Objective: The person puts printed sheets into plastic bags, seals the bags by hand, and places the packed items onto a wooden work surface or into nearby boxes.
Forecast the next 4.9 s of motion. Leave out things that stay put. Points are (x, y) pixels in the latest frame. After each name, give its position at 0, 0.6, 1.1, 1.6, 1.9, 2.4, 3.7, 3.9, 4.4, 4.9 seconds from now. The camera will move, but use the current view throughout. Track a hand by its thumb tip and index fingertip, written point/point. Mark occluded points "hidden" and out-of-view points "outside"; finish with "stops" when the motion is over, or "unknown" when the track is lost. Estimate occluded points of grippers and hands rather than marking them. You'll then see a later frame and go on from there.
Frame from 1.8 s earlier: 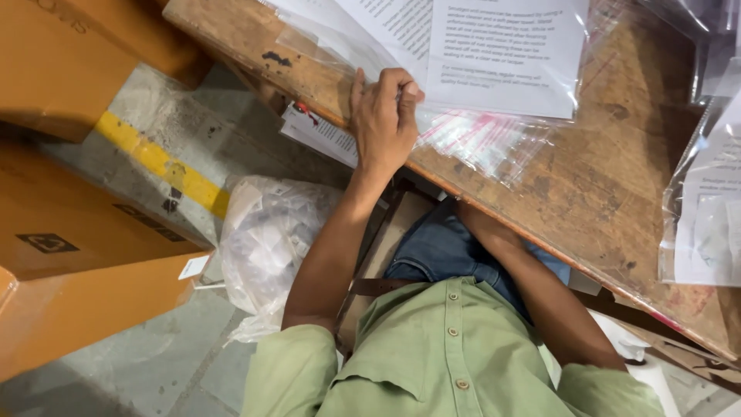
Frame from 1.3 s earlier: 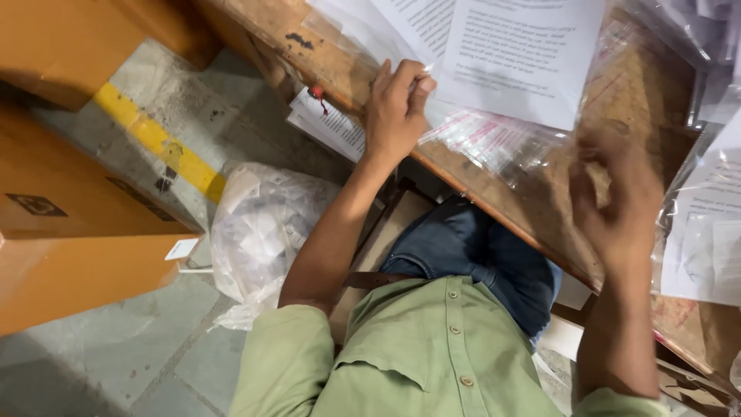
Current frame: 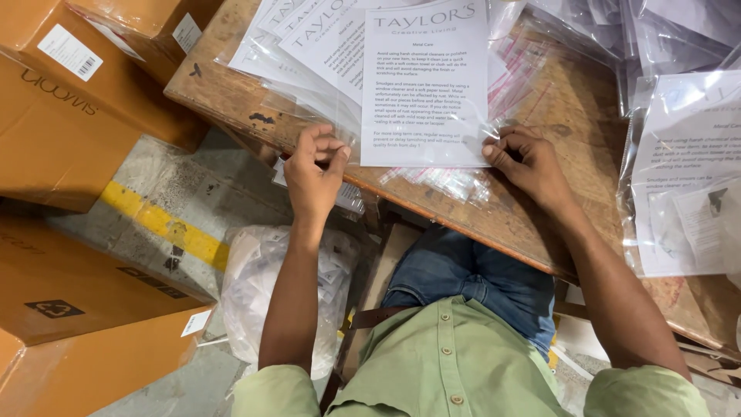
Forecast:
printed care sheet in clear plastic bag: (424, 85) (426, 85) (433, 89) (436, 96) (451, 91) (362, 133) (318, 175) (317, 174) (292, 179) (292, 179)
printed care sheet in clear plastic bag: (342, 52) (342, 52) (342, 52) (342, 52) (342, 52) (342, 52) (342, 52) (342, 52) (352, 55) (359, 49)
left hand: (346, 148)/(330, 128) (346, 144)/(334, 135) (409, 154)/(396, 119) (388, 182)/(343, 136) (406, 180)/(382, 146) (303, 192)/(306, 182) (353, 212)/(356, 198) (356, 211)/(355, 193) (316, 205)/(318, 175) (391, 155)/(387, 122)
right hand: (484, 155)/(489, 161) (487, 143)/(491, 149) (489, 155)/(496, 129) (484, 152)/(490, 120) (473, 152)/(496, 121) (450, 217)/(428, 168) (440, 167)/(432, 142) (437, 167)/(430, 142) (412, 147)/(406, 115) (426, 102)/(423, 112)

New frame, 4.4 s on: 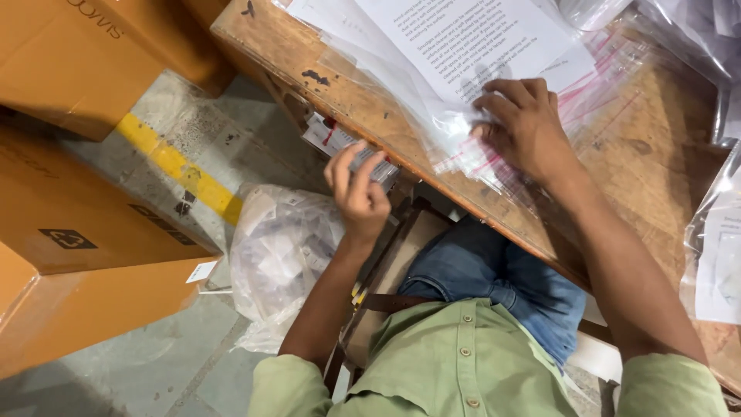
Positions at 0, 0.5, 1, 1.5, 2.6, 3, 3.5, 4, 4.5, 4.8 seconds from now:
printed care sheet in clear plastic bag: (452, 25) (461, 20) (468, 27) (464, 30) (460, 34) (461, 36) (468, 39) (464, 41) (465, 42) (480, 45)
left hand: (364, 180)/(374, 150) (458, 142)/(466, 106) (458, 120)/(461, 106) (465, 121)/(461, 116) (464, 119)/(456, 113) (466, 119)/(456, 115) (466, 120)/(455, 116) (461, 120)/(455, 118) (463, 130)/(459, 111) (476, 149)/(473, 137)
right hand: (477, 137)/(478, 102) (506, 92)/(497, 102) (491, 143)/(487, 108) (484, 137)/(494, 126) (489, 130)/(496, 122) (489, 143)/(493, 127) (487, 139)/(490, 135) (484, 152)/(491, 150) (511, 134)/(510, 120) (490, 166)/(483, 142)

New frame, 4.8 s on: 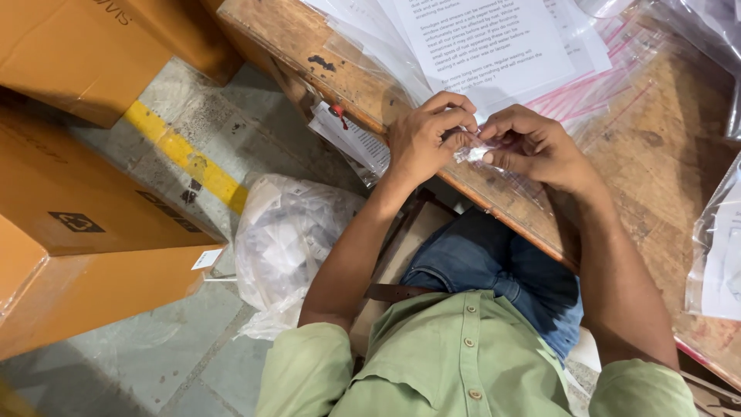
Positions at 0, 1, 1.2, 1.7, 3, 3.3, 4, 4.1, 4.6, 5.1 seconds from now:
printed care sheet in clear plastic bag: (477, 30) (481, 18) (512, 18) (480, 7) (479, 21) (477, 19) (471, 22) (473, 23) (474, 20) (471, 26)
left hand: (475, 140)/(472, 128) (465, 128)/(462, 127) (464, 127)/(459, 123) (468, 119)/(458, 108) (424, 92)/(409, 97) (422, 91)/(406, 96) (405, 97)/(395, 94) (412, 99)/(408, 85) (459, 129)/(419, 80) (437, 124)/(390, 80)
right hand: (490, 157)/(482, 133) (710, 70)/(713, 85) outside (458, 252)/(453, 239) (570, 90)/(566, 92) (564, 86)/(565, 91) (556, 86)/(586, 79) (558, 89)/(588, 76) (556, 89)/(582, 73) (551, 69)/(581, 60)

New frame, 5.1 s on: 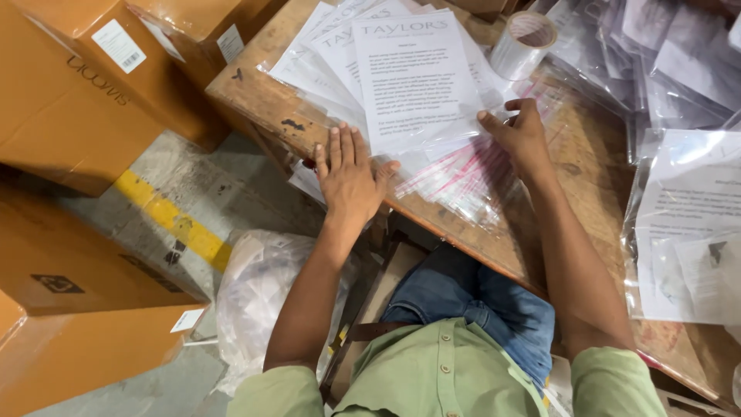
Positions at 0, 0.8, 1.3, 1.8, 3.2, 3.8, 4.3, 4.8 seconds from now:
printed care sheet in clear plastic bag: (417, 83) (409, 86) (409, 78) (401, 77) (188, 102) (323, 189) stops
printed wood-care sheet in clear plastic bag: hidden hidden hidden hidden (385, 80) (385, 80) (385, 80) (400, 70)
left hand: (396, 162)/(354, 128) (388, 167)/(346, 134) (385, 159)/(345, 124) (371, 165)/(373, 124) (221, 159)/(220, 151) (355, 221)/(356, 201) (361, 220)/(354, 196) (401, 169)/(394, 145)
right hand: (486, 113)/(510, 104) (468, 131)/(505, 111) (479, 110)/(499, 97) (470, 114)/(492, 73) (402, 163)/(399, 133) (401, 154)/(402, 126) (413, 146)/(413, 122) (432, 128)/(429, 118)

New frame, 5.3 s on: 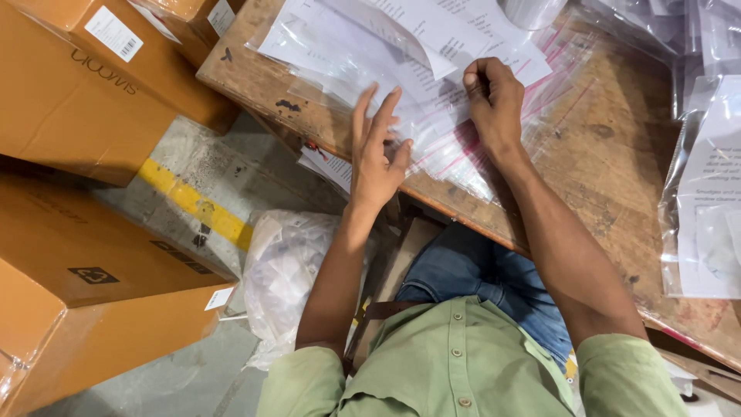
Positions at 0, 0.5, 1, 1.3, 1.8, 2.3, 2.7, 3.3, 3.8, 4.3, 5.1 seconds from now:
printed wood-care sheet in clear plastic bag: (388, 25) (380, 34) (385, 31) (389, 35) (400, 30) (396, 33) (397, 34) (405, 28) (404, 29) (397, 32) (395, 39)
left hand: (412, 144)/(400, 92) (405, 130)/(405, 116) (402, 134)/(406, 116) (401, 135)/(407, 120) (401, 139)/(404, 121) (396, 138)/(403, 121) (403, 129)/(406, 120) (411, 127)/(407, 113) (410, 127)/(407, 116) (408, 125)/(405, 118) (404, 127)/(400, 120)
right hand: (467, 79)/(465, 82) (412, 150)/(411, 119) (422, 141)/(422, 133) (423, 149)/(425, 140) (415, 146)/(417, 121) (413, 144)/(425, 120) (417, 144)/(428, 120) (434, 129)/(429, 110) (421, 135)/(419, 127) (434, 119)/(430, 109) (579, 57)/(586, 57)

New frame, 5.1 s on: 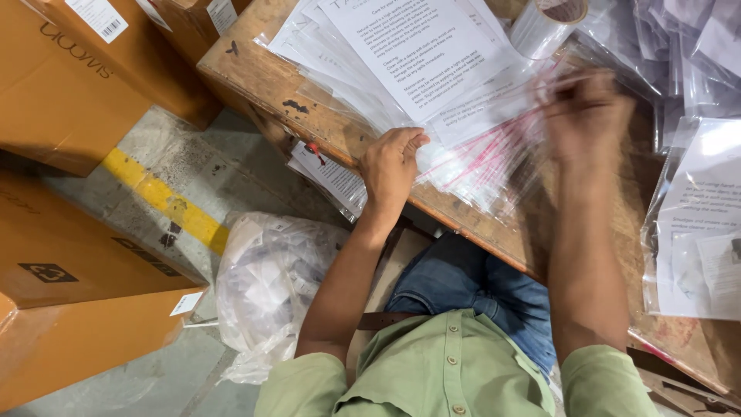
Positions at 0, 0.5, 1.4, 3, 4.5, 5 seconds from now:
printed wood-care sheet in clear plastic bag: (419, 49) (451, 38) (406, 63) (355, 62) (368, 62) (371, 79)
left hand: (422, 135)/(419, 129) (418, 134)/(416, 127) (355, 133)/(355, 129) (338, 139)/(337, 140) (395, 150)/(383, 113) (348, 183)/(331, 139)
right hand: (591, 83)/(599, 85) outside/(739, 152) (522, 140)/(496, 104) (428, 128)/(427, 119) (415, 139)/(407, 91) (437, 131)/(459, 90)

